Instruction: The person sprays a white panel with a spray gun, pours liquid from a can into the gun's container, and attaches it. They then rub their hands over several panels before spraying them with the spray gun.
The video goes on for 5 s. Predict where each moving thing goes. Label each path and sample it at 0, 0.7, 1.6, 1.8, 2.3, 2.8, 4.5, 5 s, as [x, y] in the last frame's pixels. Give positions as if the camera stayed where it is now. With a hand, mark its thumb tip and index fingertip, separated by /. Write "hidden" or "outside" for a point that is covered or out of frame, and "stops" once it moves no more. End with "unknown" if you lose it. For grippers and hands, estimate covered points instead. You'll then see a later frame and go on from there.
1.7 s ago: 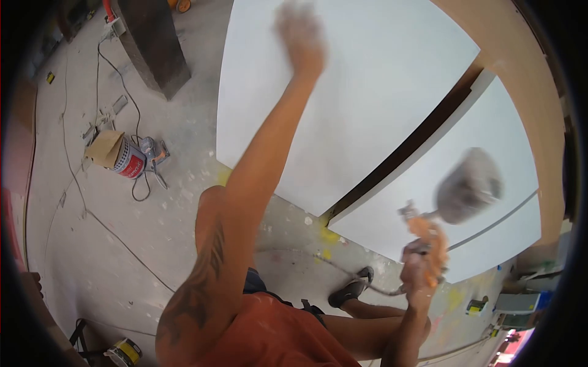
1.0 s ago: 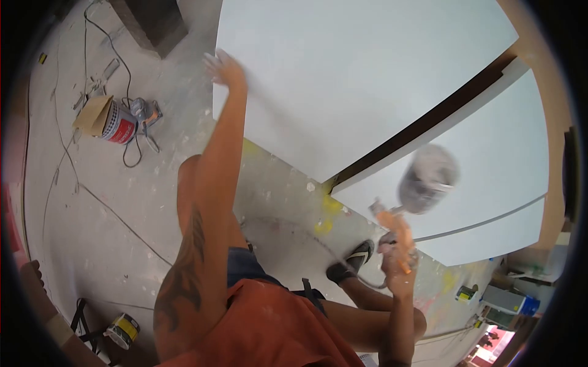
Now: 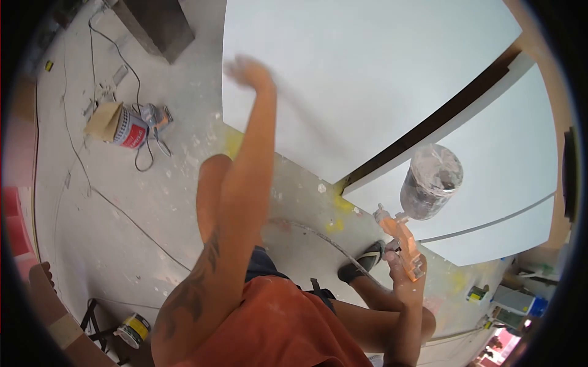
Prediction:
orange spray gun with metal cup: [404, 225] hidden hidden hidden hidden hidden [504, 255] [527, 216]
grey air hose: [335, 246] [467, 326] hidden outside [484, 357] [492, 356] [411, 307] [497, 284]

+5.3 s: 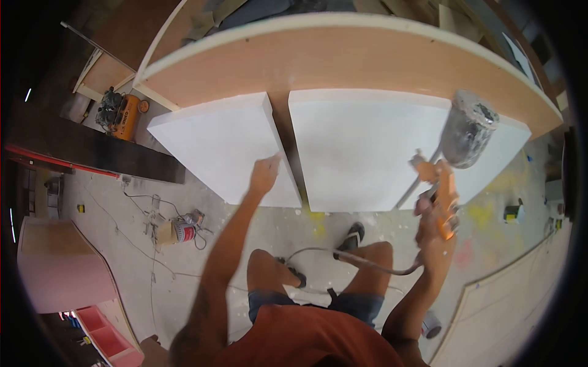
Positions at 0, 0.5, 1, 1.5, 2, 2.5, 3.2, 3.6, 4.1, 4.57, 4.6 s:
orange spray gun with metal cup: [444, 168] [431, 61] [406, 49] hidden hidden hidden hidden hidden hidden hidden hidden
grey air hose: [358, 261] [390, 288] [333, 284] [432, 252] [522, 227] [540, 276] hidden hidden hidden hidden hidden
left hand: [284, 173]/[282, 177] [345, 301]/[339, 293] [253, 322]/[247, 323] [309, 260]/[297, 262] [483, 264]/[467, 259] unknown
right hand: [424, 203]/[422, 206] [436, 113]/[426, 118] [410, 113]/[409, 148] unknown

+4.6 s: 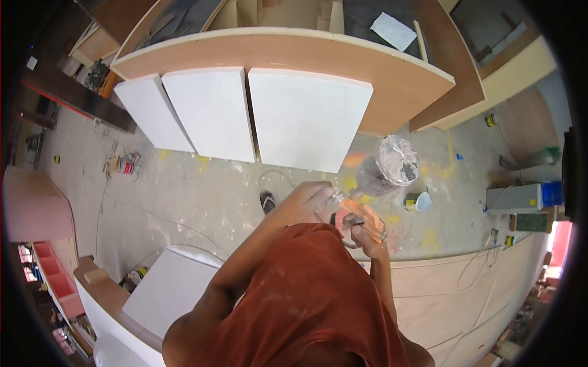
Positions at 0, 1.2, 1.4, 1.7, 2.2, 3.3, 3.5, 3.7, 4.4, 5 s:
orange spray gun with metal cup: [364, 200] [240, 135] [242, 131] [216, 105] outside [387, 62] [338, 52] [300, 49] [238, 52] [275, 54]
grey air hose: [350, 246] hidden hidden hidden [319, 140] [290, 162] [266, 165] [247, 164] [217, 156] [236, 150]
left hand: [329, 186]/[326, 199] [233, 143]/[243, 137] [233, 138]/[235, 140] [207, 112]/[217, 128] [233, 170]/[229, 172] [182, 167]/[181, 177] [164, 170]/[164, 179] [155, 174]/[155, 181] [146, 173]/[147, 182] [164, 160]/[161, 170]
right hand: [351, 228]/[348, 206] [229, 154]/[234, 148] [239, 153]/[241, 148] [218, 122]/[217, 115] [334, 9]/[322, 13] [378, 71]/[380, 78] [330, 61]/[332, 67] [292, 59]/[294, 65] [228, 62]/[229, 71] [262, 65]/[266, 77]

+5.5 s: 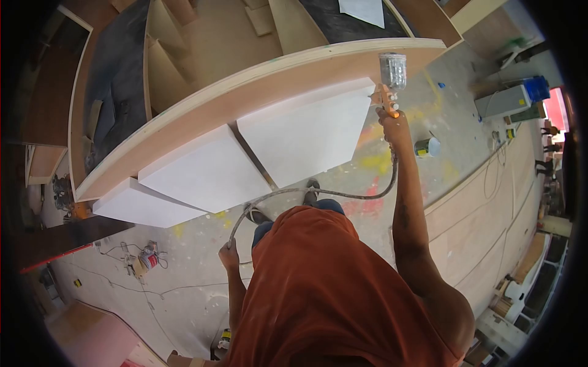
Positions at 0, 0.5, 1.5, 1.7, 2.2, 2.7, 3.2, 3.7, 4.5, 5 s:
orange spray gun with metal cup: [388, 94] [414, 84] [242, 139] [270, 126] [399, 93] [328, 114] [154, 187] [107, 212] [174, 181] [191, 166]
grey air hose: [311, 190] [329, 181] [251, 216] [261, 219] [299, 198] [264, 210] [205, 243] [177, 243] [204, 238] [209, 232]
left hand: [232, 239]/[233, 249] [247, 233]/[246, 245] [199, 271]/[206, 279] [196, 268]/[201, 277] [208, 246]/[214, 249] [191, 262]/[201, 272] [168, 290]/[176, 297] [156, 295]/[162, 300] [155, 272]/[161, 281] [158, 269]/[165, 278]
right hand: [379, 110]/[382, 121] [405, 96]/[408, 101] [241, 160]/[247, 166] [265, 147]/[271, 155] [383, 106]/[387, 117] [319, 136]/[321, 142] [157, 201]/[162, 208] [110, 224]/[116, 227] [174, 196]/[182, 205] [190, 182]/[199, 192]

